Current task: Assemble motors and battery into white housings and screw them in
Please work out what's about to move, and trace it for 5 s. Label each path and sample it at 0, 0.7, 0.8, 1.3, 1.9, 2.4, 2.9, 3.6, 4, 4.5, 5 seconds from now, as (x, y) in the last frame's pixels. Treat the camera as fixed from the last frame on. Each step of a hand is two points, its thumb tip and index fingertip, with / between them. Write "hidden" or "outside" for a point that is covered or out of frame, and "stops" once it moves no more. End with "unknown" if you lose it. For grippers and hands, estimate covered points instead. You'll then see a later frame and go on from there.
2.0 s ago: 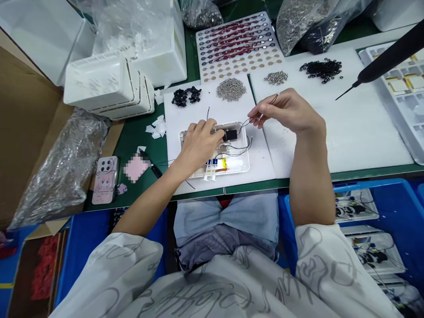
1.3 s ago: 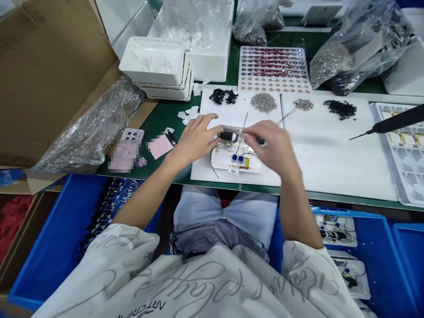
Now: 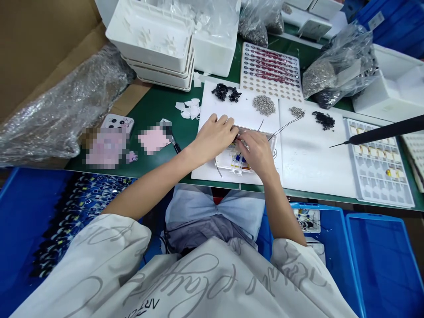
black and white cylindrical motor with wires: (237, 138) (239, 138) (235, 135) (224, 134) (221, 132) (240, 137) stops
left hand: (226, 132)/(230, 134) (228, 137)/(230, 133) (224, 134)/(230, 126) (227, 122)/(224, 130) (226, 121)/(227, 127) (233, 134)/(233, 138) (230, 144)/(232, 140) (229, 145)/(230, 144) (229, 145)/(229, 146) (229, 144)/(228, 146) (228, 141)/(229, 144)
right hand: (238, 141)/(236, 141) (242, 145)/(241, 144) (237, 140)/(235, 138) (229, 137)/(230, 132) (232, 138)/(232, 135) (261, 155)/(259, 150) (257, 150)/(255, 149) (257, 151)/(256, 149) (259, 151)/(256, 152) (254, 164)/(252, 160) (247, 160)/(248, 160)

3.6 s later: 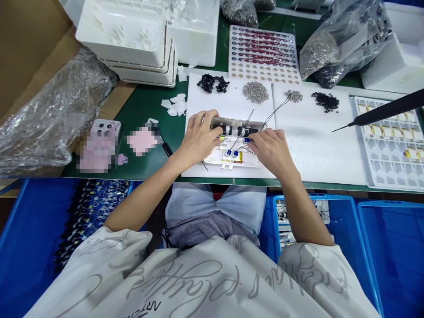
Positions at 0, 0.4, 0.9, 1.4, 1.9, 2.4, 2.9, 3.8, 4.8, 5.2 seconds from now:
left hand: (219, 139)/(220, 137) (219, 139)/(219, 140) (219, 138)/(218, 140) (218, 134)/(220, 138) (221, 136)/(223, 137) (217, 135)/(219, 143) (221, 138)/(219, 143) (231, 154)/(227, 151) (220, 151)/(222, 145) (224, 156)/(225, 147)
right hand: (250, 143)/(249, 140) (252, 142)/(250, 143) (244, 157)/(244, 153) (239, 153)/(242, 153) (247, 150)/(248, 148) (246, 150)/(247, 149) (247, 150)/(247, 149) (246, 150)/(246, 149) (255, 163)/(252, 149) (277, 160)/(274, 150)

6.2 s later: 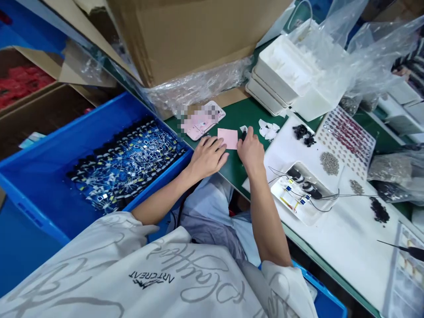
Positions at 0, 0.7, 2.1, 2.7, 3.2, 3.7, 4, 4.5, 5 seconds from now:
black pen: (244, 134) (254, 138) (237, 152) (235, 143) (253, 157) (247, 156) stops
left hand: (227, 154)/(226, 147) (225, 157)/(226, 151) (220, 156)/(224, 152) (213, 158)/(223, 149) (244, 165)/(264, 153) (263, 171)/(263, 155) (263, 171)/(261, 157) (261, 171)/(259, 156) (260, 174)/(261, 162)
right hand: (244, 141)/(250, 128) (224, 125)/(231, 132) (250, 145)/(246, 140) (238, 155)/(234, 154) (242, 209)/(233, 202) (265, 209)/(254, 198) (263, 208)/(253, 197) (265, 210)/(253, 197) (261, 205)/(254, 197)

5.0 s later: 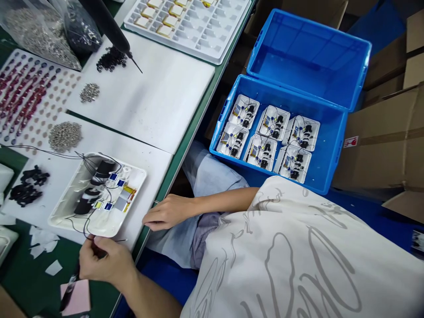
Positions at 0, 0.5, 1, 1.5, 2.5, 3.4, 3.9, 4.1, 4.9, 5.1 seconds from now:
left hand: (106, 236)/(97, 231) (107, 236)/(98, 231) (107, 236)/(97, 231) (107, 236)/(97, 231) (104, 235)/(93, 228) (106, 236)/(98, 227) (107, 235)/(96, 225) (107, 237)/(98, 226) (103, 228)/(105, 219) (101, 229)/(106, 217)
right hand: (144, 225)/(144, 223) (144, 224)/(145, 223) (144, 224)/(144, 222) (144, 223)/(144, 223) (144, 224)/(143, 222) (145, 224)/(143, 222) (145, 224)/(145, 223) (145, 225)/(144, 223) (155, 212)/(157, 209) (159, 207)/(160, 204)

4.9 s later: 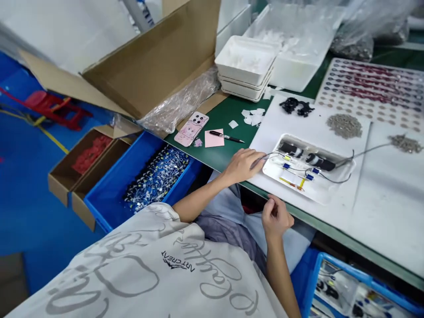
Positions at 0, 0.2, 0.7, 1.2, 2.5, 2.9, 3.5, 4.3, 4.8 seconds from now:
left hand: (264, 160)/(265, 156) (266, 161)/(268, 157) (228, 143)/(231, 136) (228, 144)/(231, 143) (227, 144)/(231, 143) (227, 144)/(231, 143) (226, 142)/(230, 140) (231, 137)/(233, 132) (229, 135)/(228, 132)
right hand: (271, 200)/(268, 197) (273, 201)/(271, 198) (276, 202)/(274, 199) (277, 202)/(274, 200) (276, 202)/(274, 199) (275, 201)/(275, 200) (271, 200)/(268, 198) outside outside

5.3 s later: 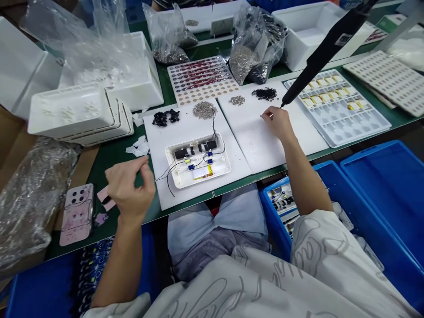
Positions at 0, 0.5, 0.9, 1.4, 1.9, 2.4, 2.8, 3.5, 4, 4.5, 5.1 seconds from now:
white plastic housing with battery and wiring: (198, 161) (199, 159) (201, 158) (203, 155) (204, 154) (206, 153) stops
tiny black rubber ring: (261, 116) (246, 149) (246, 152) (225, 158) (224, 159) hidden hidden hidden hidden hidden hidden
left hand: (146, 167)/(151, 158) (221, 164)/(220, 157) (223, 158)/(222, 158) (221, 155)/(224, 157) (221, 156)/(225, 158) (218, 155)/(226, 159) (218, 155)/(226, 160) (217, 154)/(225, 160) (218, 153)/(225, 159) stops
right hand: (264, 116)/(262, 117) (249, 150)/(248, 150) (248, 153)/(246, 152) (227, 159)/(227, 159) (226, 165)/(223, 160) (226, 161)/(228, 157) (224, 160)/(230, 162) (219, 161)/(229, 162) (218, 161)/(229, 161) (221, 159)/(226, 159) (219, 159)/(229, 160)

